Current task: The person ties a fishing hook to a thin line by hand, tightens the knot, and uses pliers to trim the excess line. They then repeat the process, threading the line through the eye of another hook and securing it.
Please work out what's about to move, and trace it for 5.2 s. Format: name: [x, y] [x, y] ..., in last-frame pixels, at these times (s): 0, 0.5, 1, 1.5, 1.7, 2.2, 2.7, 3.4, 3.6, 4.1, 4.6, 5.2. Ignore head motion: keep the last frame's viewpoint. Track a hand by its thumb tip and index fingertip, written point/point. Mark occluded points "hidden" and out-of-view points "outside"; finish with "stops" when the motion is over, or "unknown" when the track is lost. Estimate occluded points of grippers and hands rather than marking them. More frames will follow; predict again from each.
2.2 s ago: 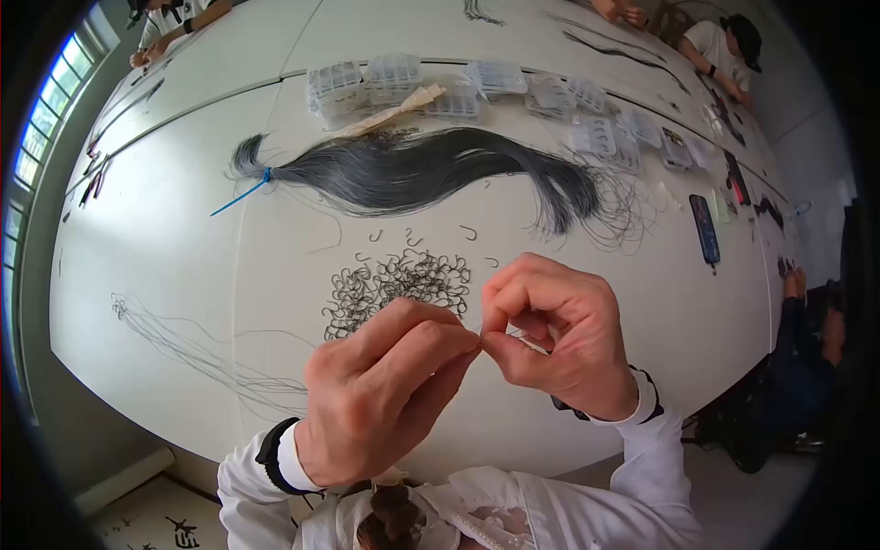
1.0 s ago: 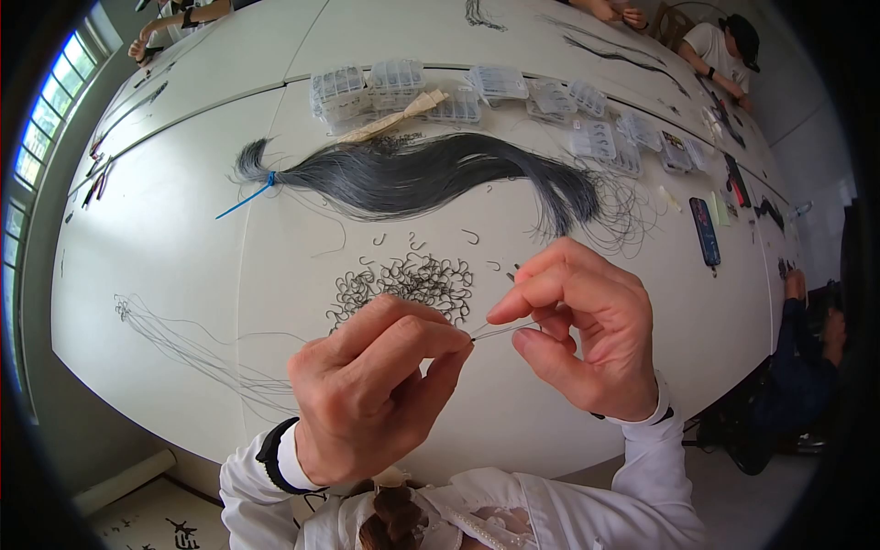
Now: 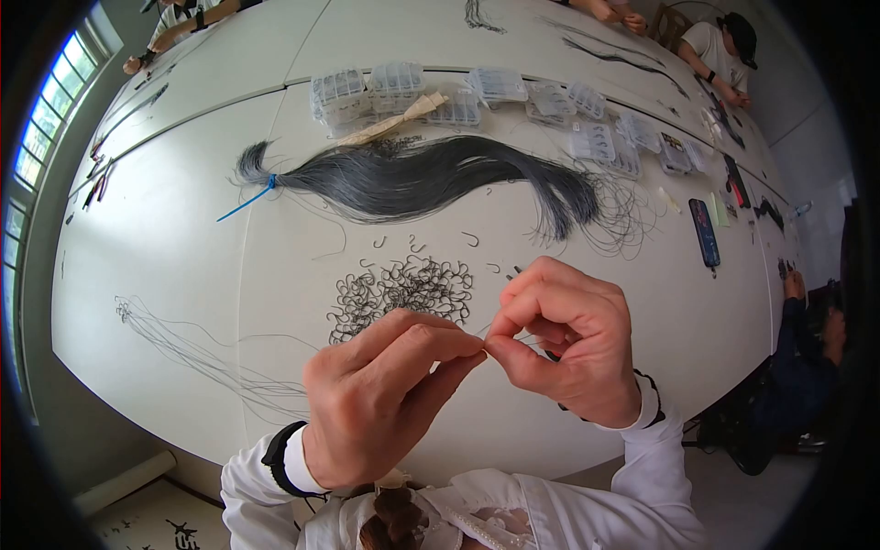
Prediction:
small metal fishing hook: [484, 349] [483, 347] [473, 344] [477, 349] [481, 353] [491, 375] [460, 340] [496, 373] [500, 382] [487, 366] [485, 362] [478, 350]
thin strand of fishing line: [523, 340] [522, 342] [507, 334] [495, 345] [498, 347] [494, 360] [471, 340] [502, 368] [500, 367] hidden hidden [496, 343]
left hand: [466, 355]/[465, 345] [467, 356]/[466, 346] [454, 347]/[454, 347] [451, 356]/[458, 347] [454, 360]/[465, 354] [462, 376]/[467, 372] [432, 354]/[444, 343] [466, 386]/[482, 371] [470, 394]/[481, 387] [462, 374]/[476, 360] [461, 369]/[473, 359] [453, 353]/[458, 348]
right hand: [493, 343]/[506, 344] [493, 346]/[505, 342] [505, 351]/[505, 329] [517, 342]/[521, 332] [519, 343]/[527, 332] [500, 339]/[508, 330] [472, 373]/[474, 353] [526, 362]/[519, 348] [501, 347]/[515, 333] [471, 362]/[478, 350] [470, 354]/[473, 343] [517, 346]/[524, 321]

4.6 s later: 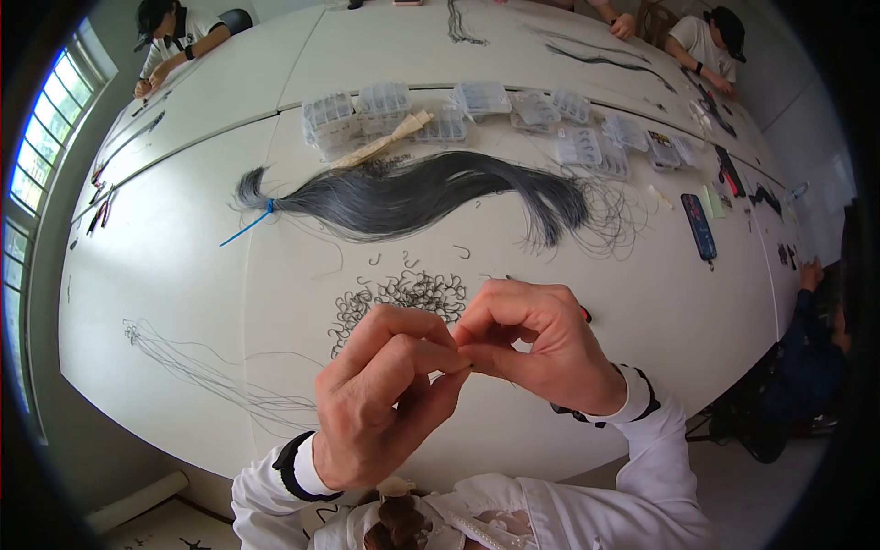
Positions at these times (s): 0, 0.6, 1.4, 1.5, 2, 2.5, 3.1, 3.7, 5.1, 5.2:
small metal fishing hook: [469, 366] [461, 355] [438, 342] [436, 339] [423, 339] [426, 336] [433, 340] [444, 350] [471, 369] [466, 366]
thin strand of fishing line: hidden [477, 348] [444, 343] [437, 354] [434, 364] [432, 357] [449, 335] [452, 363] [488, 393] [488, 392]
left hand: [448, 374]/[455, 363] [439, 359]/[441, 353] [433, 355]/[422, 353] [427, 345]/[410, 343] [414, 348]/[399, 348] [413, 347]/[399, 347] [421, 347]/[408, 353] [419, 358]/[418, 351] [439, 377]/[447, 371] [428, 381]/[448, 363]
right hand: [456, 359]/[458, 349] [499, 350]/[502, 325] [436, 380]/[437, 356] [449, 381]/[449, 367] [451, 388]/[441, 373] [469, 380]/[449, 363] [448, 373]/[448, 352] [488, 379]/[458, 375] [466, 364]/[465, 360] [464, 363]/[462, 359]

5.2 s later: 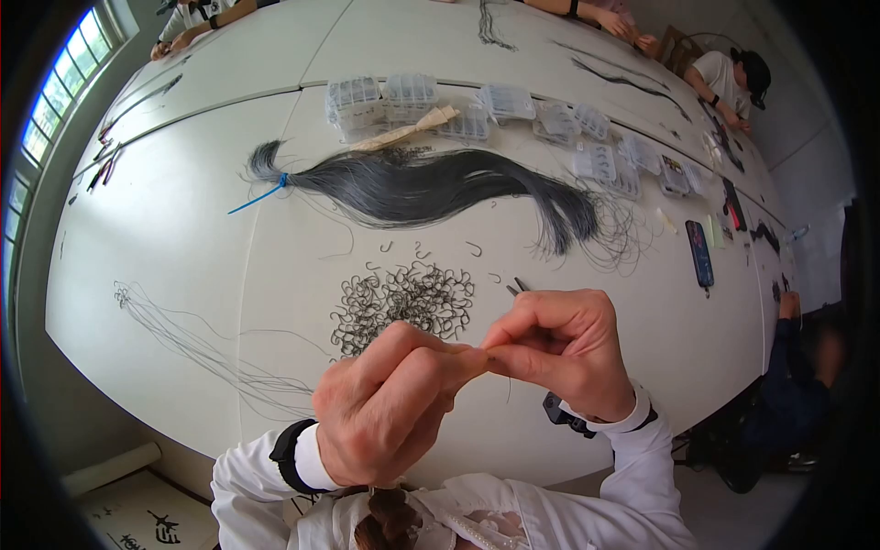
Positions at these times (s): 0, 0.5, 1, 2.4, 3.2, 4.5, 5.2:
small metal fishing hook: [488, 359] [476, 345] [493, 368] [487, 354] [480, 351] [491, 355] [490, 360]
thin strand of fishing line: [507, 386] [490, 348] [494, 358] [517, 378] [483, 375] [501, 359] [500, 374]
left hand: [445, 372]/[473, 354] [424, 353]/[451, 345] [461, 384]/[471, 367] [456, 347]/[466, 347] [458, 371]/[462, 355] [456, 366]/[463, 361] [451, 370]/[466, 367]
right hand: [486, 356]/[485, 351] [497, 369]/[490, 355] [521, 357]/[510, 339] [491, 356]/[484, 347] [487, 357]/[494, 348] [529, 355]/[507, 357] [500, 330]/[497, 323]

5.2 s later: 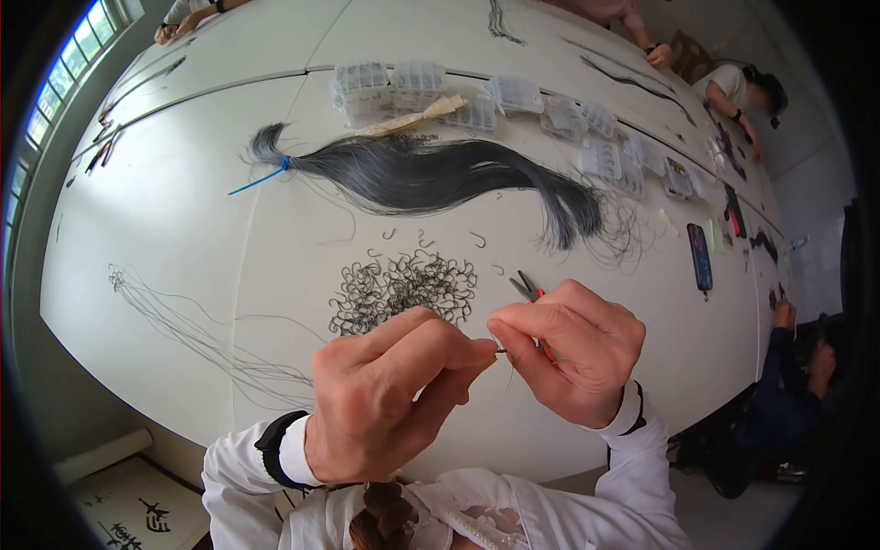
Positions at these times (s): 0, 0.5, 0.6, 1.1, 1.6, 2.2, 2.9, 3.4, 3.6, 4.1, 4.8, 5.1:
small metal fishing hook: [499, 352] [483, 332] [486, 336] [505, 366] [495, 351] [486, 338] [502, 362] [482, 333] [483, 337] [498, 357] [484, 335] [486, 338]
thin strand of fishing line: [509, 367] [477, 354] [480, 357] [517, 375] [517, 376] [483, 354] [503, 350] [479, 345] [497, 344] [503, 353] [483, 378] [497, 344]
left hand: [458, 362]/[475, 359] [451, 342]/[451, 343] [453, 347]/[454, 346] [443, 366]/[474, 367] [459, 361]/[469, 362] [444, 350]/[456, 348] [452, 368]/[470, 372] [450, 342]/[450, 346] [443, 346]/[452, 347] [446, 360]/[466, 356] [449, 341]/[451, 347] [443, 346]/[454, 344]
right hand: [508, 322]/[507, 315] [492, 383]/[484, 370] [501, 386]/[484, 384] [542, 361]/[531, 343] [501, 328]/[496, 322] [516, 380]/[485, 379] [523, 331]/[516, 317] [483, 361]/[473, 346] [494, 370]/[475, 352] [521, 356]/[511, 348] [495, 349]/[482, 332] [516, 366]/[492, 350]

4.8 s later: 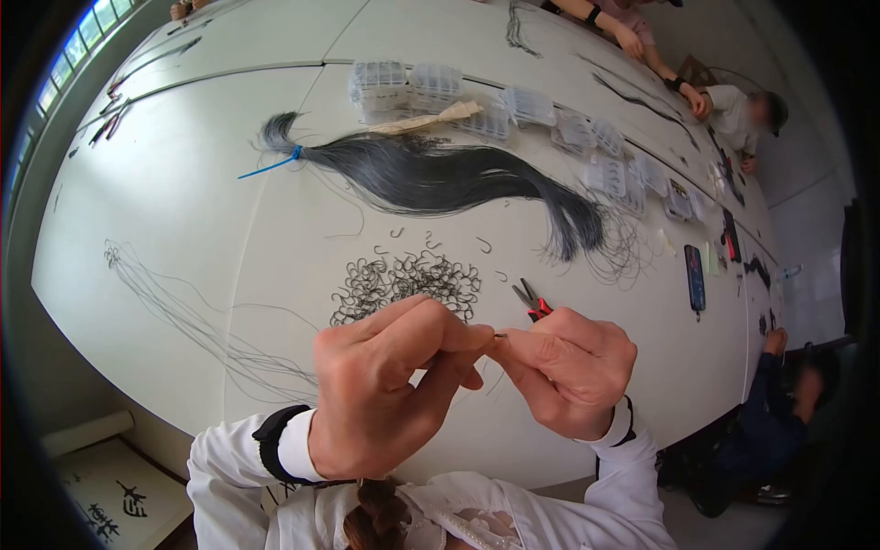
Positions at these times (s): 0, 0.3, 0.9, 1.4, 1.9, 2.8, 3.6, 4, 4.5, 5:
small metal fishing hook: [499, 335] [501, 339] [510, 358] [502, 346] [500, 343] [505, 350] [502, 341] [496, 325] [436, 228] [486, 252]
thin strand of fishing line: [495, 378] [509, 346] [515, 353] [527, 378] [530, 378] [505, 358] [497, 378] [491, 342] [413, 369] [428, 378]
left hand: [463, 340]/[467, 346] [457, 345]/[469, 343] [459, 358]/[479, 358] [476, 350]/[476, 356] [471, 346]/[473, 354] [453, 356]/[479, 351] [471, 342]/[470, 348] [479, 330]/[468, 331] [436, 224]/[432, 235] [474, 247]/[465, 257]
right hand: [505, 351]/[497, 333] [524, 369]/[505, 351] [537, 359]/[528, 334] [506, 340]/[502, 340] [504, 343]/[499, 345] [537, 376]/[521, 353] [502, 344]/[503, 340] [509, 355]/[503, 348] [445, 518]/[424, 515] [481, 516]/[495, 506]

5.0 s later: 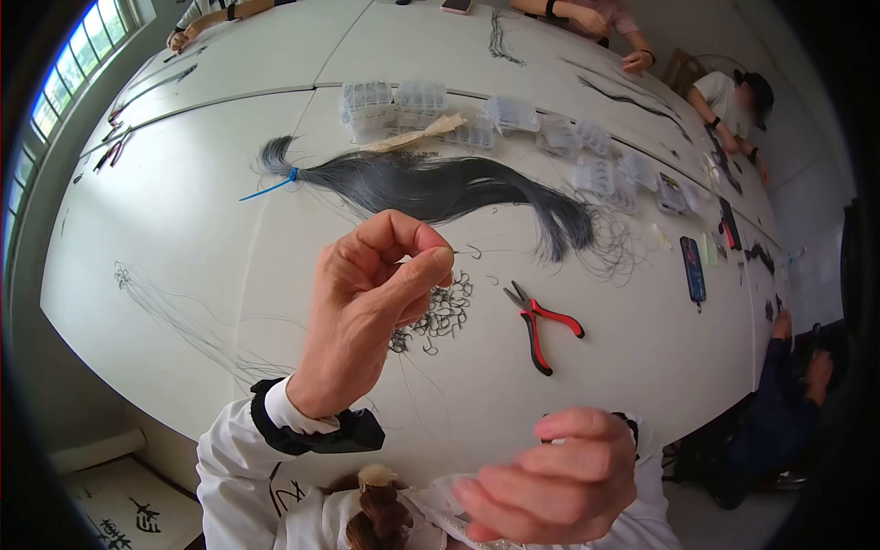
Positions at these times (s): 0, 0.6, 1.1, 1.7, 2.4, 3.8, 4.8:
small metal fishing hook: [455, 252] [512, 307] [510, 307] [490, 307] [509, 380] [468, 344] [451, 333]
thin strand of fishing line: [408, 368] [516, 352] [516, 316] [534, 289] [516, 383] [486, 345] [473, 336]
red and black pliers: [536, 313] [536, 313] [536, 313] [536, 313] [536, 313] [539, 317] [537, 376]
left hand: [443, 248]/[436, 258] [493, 311]/[487, 305] [504, 314]/[493, 312] [478, 309]/[467, 303] [485, 374]/[491, 374] [445, 344]/[450, 341] [436, 334]/[433, 329]
right hand: [464, 501]/[473, 489] [526, 311]/[531, 300] [525, 310]/[536, 302] [592, 295]/[594, 291] [524, 392]/[529, 370] [526, 366]/[564, 312] [572, 407]/[546, 400]

